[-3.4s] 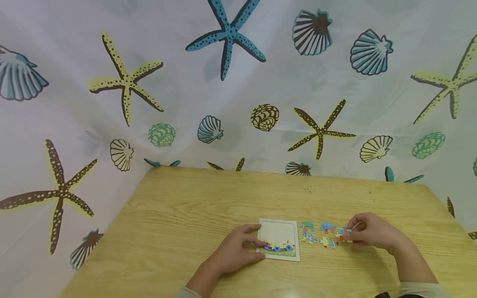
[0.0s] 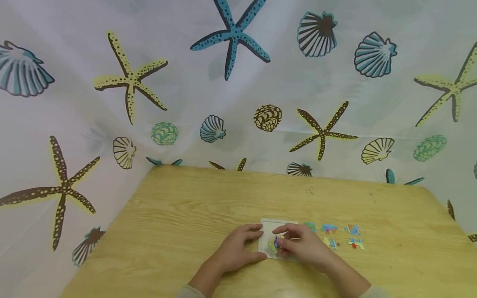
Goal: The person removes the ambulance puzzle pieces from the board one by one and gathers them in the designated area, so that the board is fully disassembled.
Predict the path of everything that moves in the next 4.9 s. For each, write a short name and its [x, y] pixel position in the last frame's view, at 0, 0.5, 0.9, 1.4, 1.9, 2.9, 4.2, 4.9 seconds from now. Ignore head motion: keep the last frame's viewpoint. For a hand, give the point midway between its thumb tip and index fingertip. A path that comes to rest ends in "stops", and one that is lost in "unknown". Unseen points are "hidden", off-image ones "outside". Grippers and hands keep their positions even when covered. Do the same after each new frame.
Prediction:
purple and green corner puzzle piece: [274, 246] [294, 252] [309, 255] [310, 260] stops
edge puzzle piece with blue wheel: [277, 247] [277, 247] [277, 247] [277, 247] [277, 247] [277, 250] [324, 251] [330, 262]
right hand: [259, 228] [276, 238] [289, 242] [286, 242] [263, 228] [259, 240] [304, 239] [310, 249]

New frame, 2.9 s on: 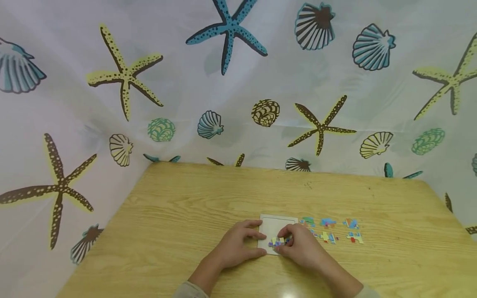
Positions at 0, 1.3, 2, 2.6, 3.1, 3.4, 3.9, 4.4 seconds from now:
edge puzzle piece with blue wheel: [277, 243] [323, 242] [329, 253] hidden hidden hidden hidden [333, 255]
corner puzzle piece with blue wheel: [288, 240] [288, 240] [288, 240] [288, 241] [288, 241] [289, 241] [312, 242] [345, 247]
right hand: [259, 235] [303, 232] [309, 241] [270, 232] [269, 232] [271, 228] [290, 228] [317, 234]

